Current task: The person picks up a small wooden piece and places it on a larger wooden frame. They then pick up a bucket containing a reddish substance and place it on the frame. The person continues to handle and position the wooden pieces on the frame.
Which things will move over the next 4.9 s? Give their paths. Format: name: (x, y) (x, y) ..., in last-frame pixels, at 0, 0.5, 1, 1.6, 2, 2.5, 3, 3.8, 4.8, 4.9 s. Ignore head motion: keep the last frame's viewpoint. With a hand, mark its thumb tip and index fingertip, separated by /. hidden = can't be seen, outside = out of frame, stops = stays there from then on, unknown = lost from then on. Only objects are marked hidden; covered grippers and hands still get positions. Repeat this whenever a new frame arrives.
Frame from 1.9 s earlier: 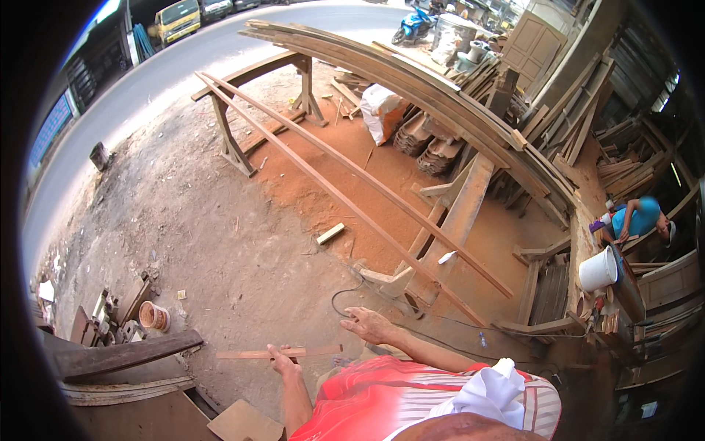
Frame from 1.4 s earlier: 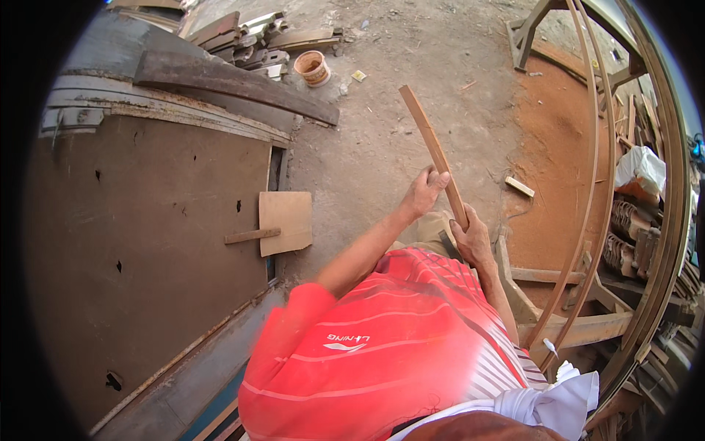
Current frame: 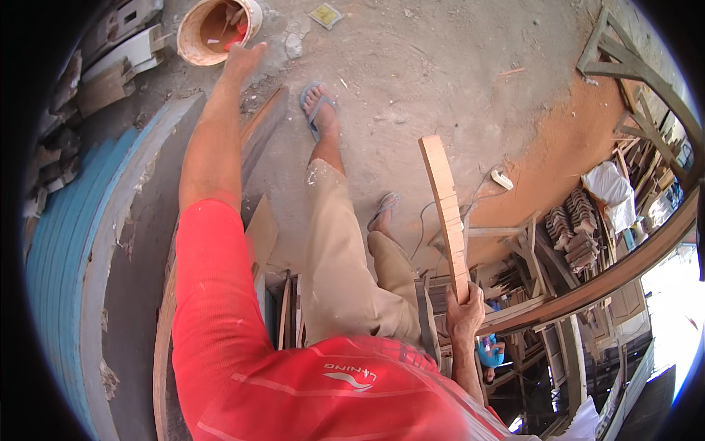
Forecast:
short notched wooden piece: (448, 218) (498, 201) (517, 265) (439, 327) (419, 344) (425, 359) (426, 352) (463, 347) (485, 363) (482, 364)
white bucket with reddish substance: (218, 28) (307, 83) (466, 233) (400, 287) (404, 318) (455, 359) (505, 360) (514, 327) (499, 341) (499, 341)
left hand: (265, 43)/(236, 43) (293, 128)/(277, 120) (442, 261)/(431, 249) (384, 306)/(379, 297) (388, 334)/(385, 328) (438, 373)/(438, 367) (497, 362)/(499, 359) (510, 331)/(517, 327) (480, 365)/(484, 358) (474, 365)/(476, 359)
right hand: (450, 290)/(465, 286) (488, 256)/(499, 250) (482, 298)/(484, 289) (430, 336)/(426, 327) (407, 351)/(407, 344) (402, 367)/(404, 360) (411, 359)/(412, 353) (455, 352)/(456, 346) (465, 365)/(467, 356) (462, 365)/(467, 357)

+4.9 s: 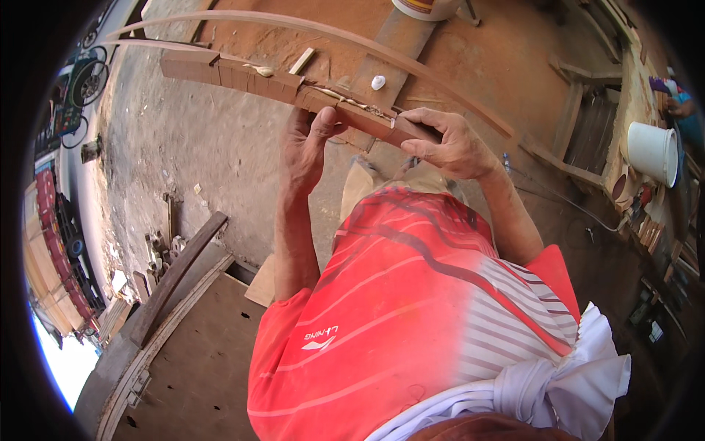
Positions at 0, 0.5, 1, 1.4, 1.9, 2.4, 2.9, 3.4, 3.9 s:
short notched wooden piece: (303, 94) (290, 199) (297, 147) (332, 153) (388, 161) (406, 158) (410, 157) (401, 153) (393, 145)
long thin wooden strip: (187, 46) (187, 46) (187, 46) (187, 46) (187, 46) (187, 46) (277, 88) (267, 92) (245, 92)
left hand: (337, 116)/(340, 103) (357, 194)/(351, 157) (280, 132)/(263, 117) (296, 137)/(307, 129) (364, 138)/(362, 139) (363, 132)/(351, 127) (355, 127)/(364, 104) (359, 127)/(366, 107) (360, 125)/(370, 104)
right hand: (405, 147)/(396, 125) (377, 177)/(361, 153) (394, 184)/(388, 146) (409, 191)/(404, 160) (434, 212)/(439, 191) (452, 203)/(459, 192) (453, 198)/(465, 182) (442, 181)/(462, 156) (397, 151)/(407, 127)

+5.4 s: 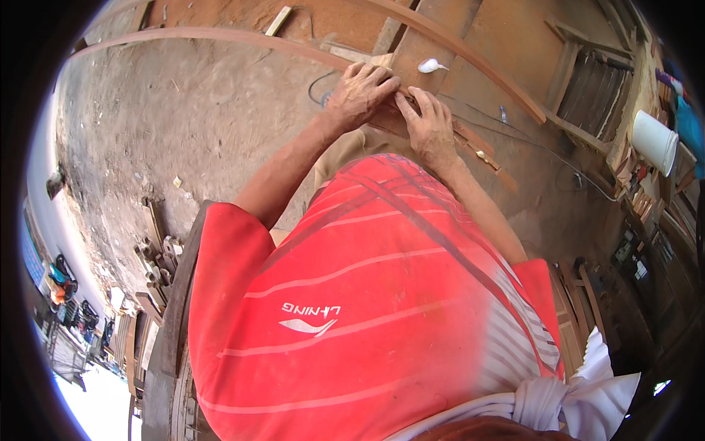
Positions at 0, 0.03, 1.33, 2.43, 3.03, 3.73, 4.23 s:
short notched wooden piece: (454, 137) (455, 138) (453, 139) (463, 144) (438, 132) (408, 117) (406, 114)
long thin wooden strip: (286, 46) (288, 46) (284, 50) (297, 41) (247, 32) (154, 33) (157, 34)
left hand: (388, 94)/(397, 83) (387, 94)/(397, 83) (383, 100)/(395, 81) (378, 100)/(397, 84) (383, 118)/(398, 87) (383, 112)/(399, 88) (385, 109)/(401, 89)
right hand: (412, 118)/(400, 96) (412, 118)/(401, 96) (416, 123)/(425, 95) (422, 128)/(414, 108) (501, 16)/(509, 12) outside outside

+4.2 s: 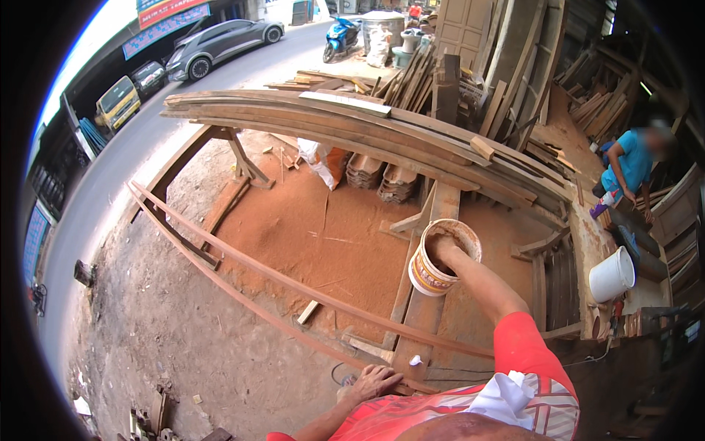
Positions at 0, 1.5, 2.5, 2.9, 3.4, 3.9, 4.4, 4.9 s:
short notched wooden piece: (408, 390) (411, 389) (420, 391) (422, 393) (428, 393) (428, 393) (430, 394) (423, 389)
right hand: (430, 257)/(431, 249) (524, 248)/(524, 243) (524, 268)/(525, 262) (525, 272)/(525, 263) (521, 274)/(523, 264) (523, 268)/(523, 262) (518, 264)/(519, 260) (444, 240)/(443, 236)

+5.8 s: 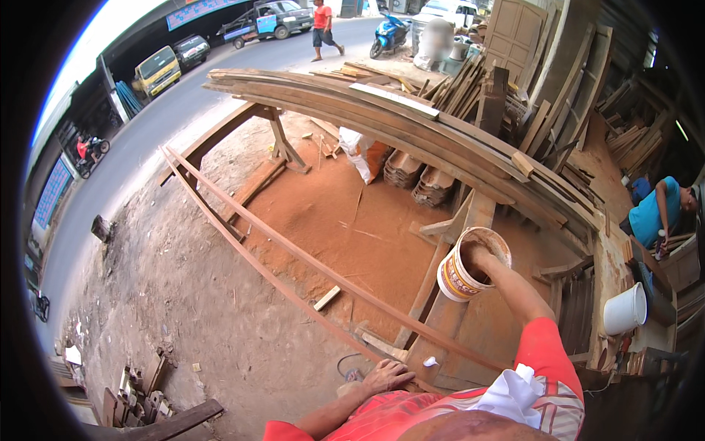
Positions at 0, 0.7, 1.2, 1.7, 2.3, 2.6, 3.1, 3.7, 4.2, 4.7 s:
long thin wooden strip: (272, 280) (333, 328) (341, 332) stops
right hand: (469, 258)/(461, 255) (493, 310)/(490, 306) (424, 380)/(425, 377) (419, 382)/(421, 382) (421, 383)/(424, 381) (421, 381)/(423, 379) (428, 384)/(430, 382) stops

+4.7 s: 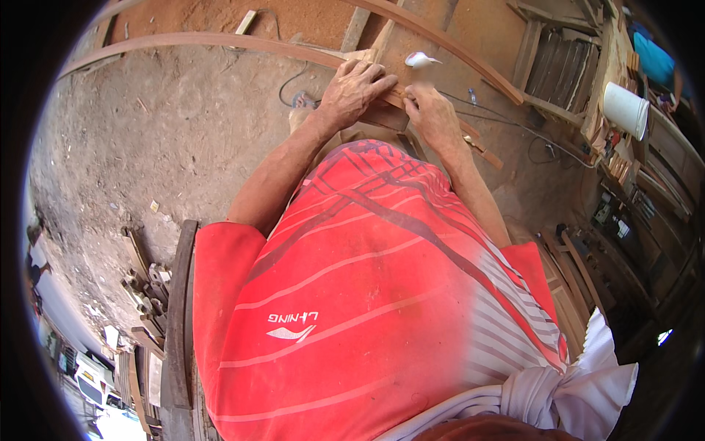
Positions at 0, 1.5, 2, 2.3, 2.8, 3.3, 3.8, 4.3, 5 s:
right hand: (408, 100)/(411, 94) (407, 118)/(402, 92) (406, 118)/(402, 89) (406, 122)/(401, 92) (388, 126)/(404, 97) (383, 126)/(402, 94) (381, 121)/(397, 92) (394, 113)/(413, 87) (390, 111)/(402, 87)

